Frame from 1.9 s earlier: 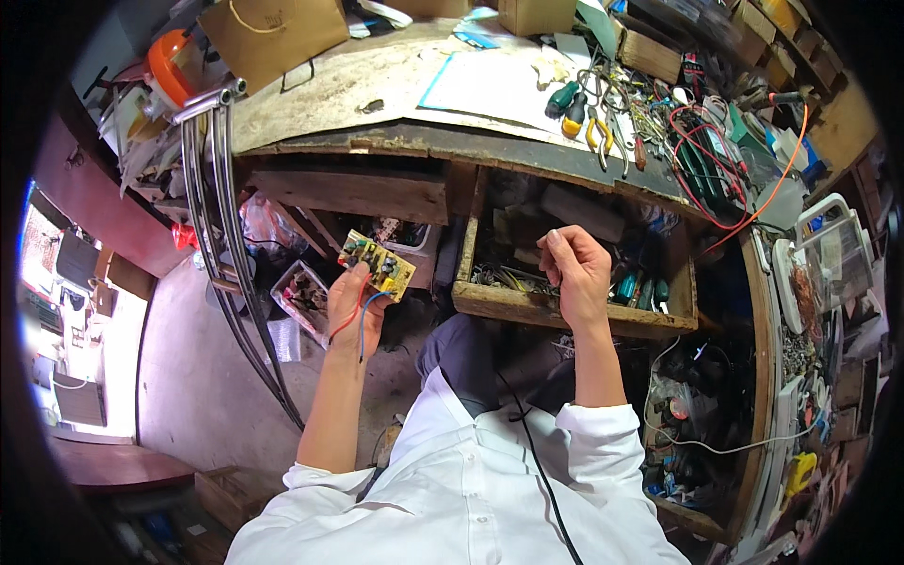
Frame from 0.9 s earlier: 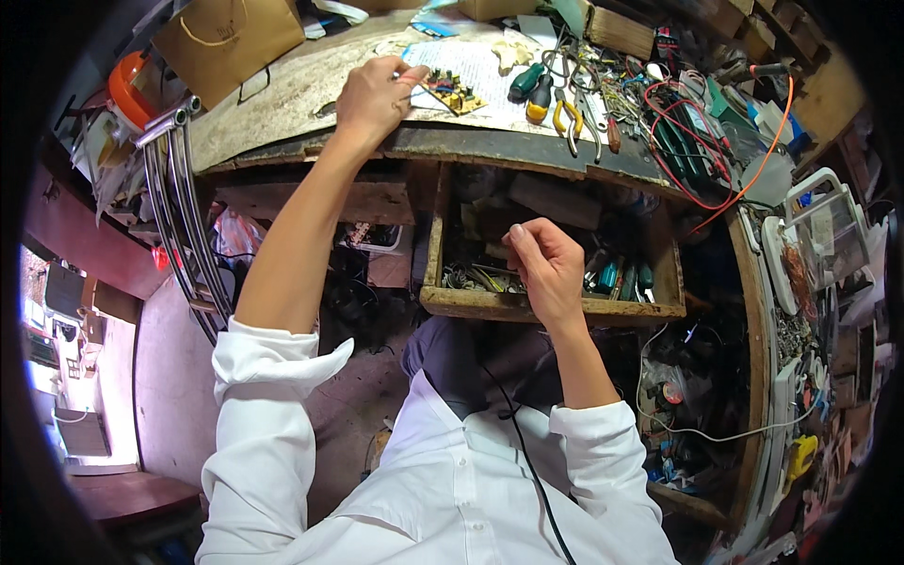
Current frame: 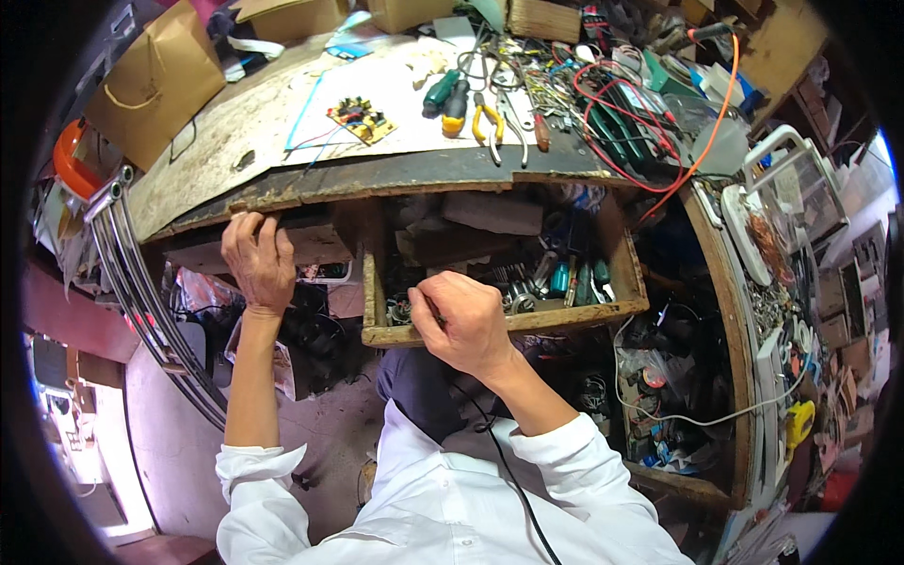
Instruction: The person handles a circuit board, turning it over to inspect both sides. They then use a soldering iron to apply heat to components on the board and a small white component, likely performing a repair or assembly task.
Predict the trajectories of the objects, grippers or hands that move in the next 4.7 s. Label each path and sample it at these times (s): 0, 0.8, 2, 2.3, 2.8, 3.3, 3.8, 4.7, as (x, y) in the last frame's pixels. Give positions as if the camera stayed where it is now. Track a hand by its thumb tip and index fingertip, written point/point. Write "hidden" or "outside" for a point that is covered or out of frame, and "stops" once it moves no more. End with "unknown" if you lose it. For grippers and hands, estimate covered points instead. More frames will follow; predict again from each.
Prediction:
left hand: (280, 235)/(270, 218) (319, 240)/(296, 213) (316, 239)/(294, 234) (286, 228)/(266, 244) (306, 209)/(303, 187) (313, 208)/(315, 188) (325, 204)/(323, 192) (312, 219)/(319, 212)
right hand: (419, 293)/(427, 297) (385, 330)/(409, 322) (393, 349)/(421, 327) (390, 348)/(420, 325) (392, 345)/(420, 326) (390, 348)/(424, 320) (393, 344)/(423, 321) (387, 348)/(415, 321)

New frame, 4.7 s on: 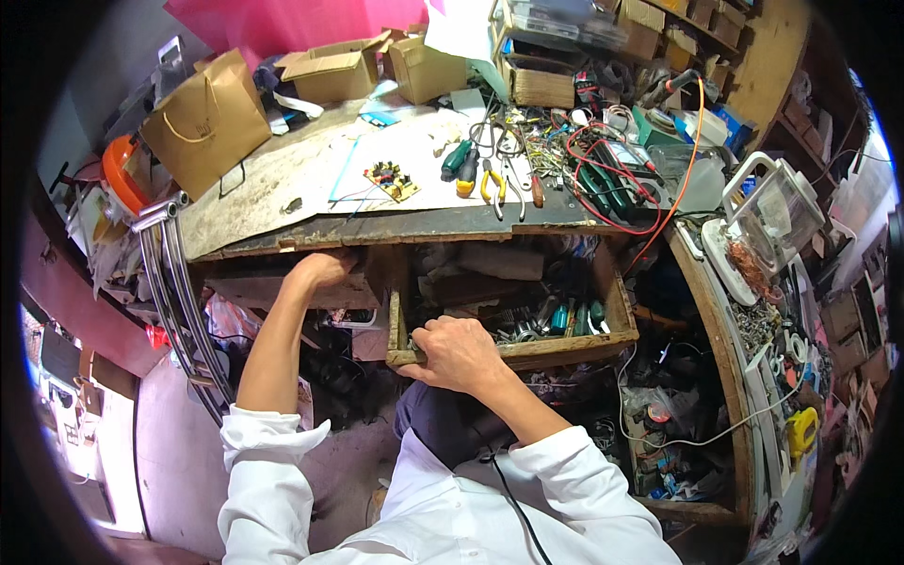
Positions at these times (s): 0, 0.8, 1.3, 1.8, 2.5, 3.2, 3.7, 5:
small blue electronic component: hidden (358, 279) (420, 273) (438, 297) (430, 287) (425, 290) (426, 288) (445, 292)
pair of multimeter probes with red and black leads: (621, 158) (621, 158) (621, 158) (621, 158) (621, 158) (578, 112) (576, 102) (533, 234)
left hand: (348, 262)/(354, 257) (345, 281)/(361, 266) (401, 274)/(412, 252) (429, 284)/(433, 286) (436, 289)/(432, 281) (435, 290)/(430, 282) (438, 288)/(434, 283) (444, 298)/(452, 290)
right hand: (408, 369)/(433, 349) (414, 368)/(437, 347) (414, 366)/(437, 348) (464, 302)/(484, 304) (647, 151)/(652, 149) (583, 124)/(586, 125) (581, 117)/(585, 112) (529, 251)/(538, 245)

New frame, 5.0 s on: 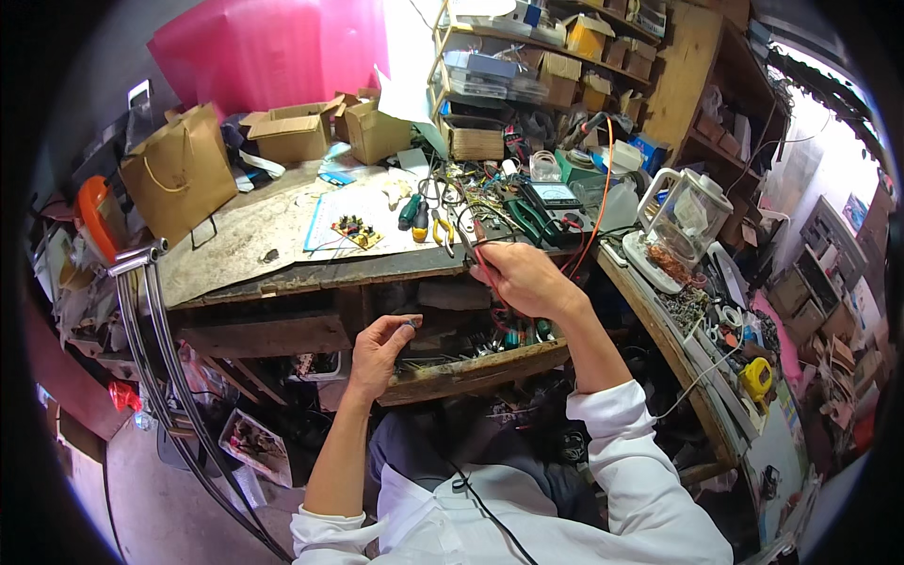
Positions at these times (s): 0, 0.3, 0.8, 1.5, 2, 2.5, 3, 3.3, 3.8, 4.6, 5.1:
small blue electronic component: (410, 323) (412, 326) (418, 331) (414, 328) (421, 337) (408, 328) (415, 332) (413, 332) (417, 335) stops
pair of multimeter probes with red and black leads: (480, 260) (465, 280) (441, 311) (425, 299) (444, 299) (474, 308) (465, 311) (462, 309) stops
left hand: (410, 328)/(416, 321) (410, 329)/(417, 323) (415, 337)/(422, 332) (410, 332)/(415, 328) (416, 339)/(422, 333) (406, 334)/(408, 322) (412, 338)/(413, 325) (412, 339)/(413, 325) (415, 343)/(417, 326) stops
right hand: (478, 277)/(484, 272) (477, 282)/(465, 274) (441, 307)/(435, 303) (504, 303)/(507, 285) (423, 311)/(416, 316) (469, 304)/(464, 303) (457, 312)/(449, 303) (455, 310)/(446, 308) (455, 305)/(450, 305) (449, 309)/(446, 308) (448, 308)/(446, 309)

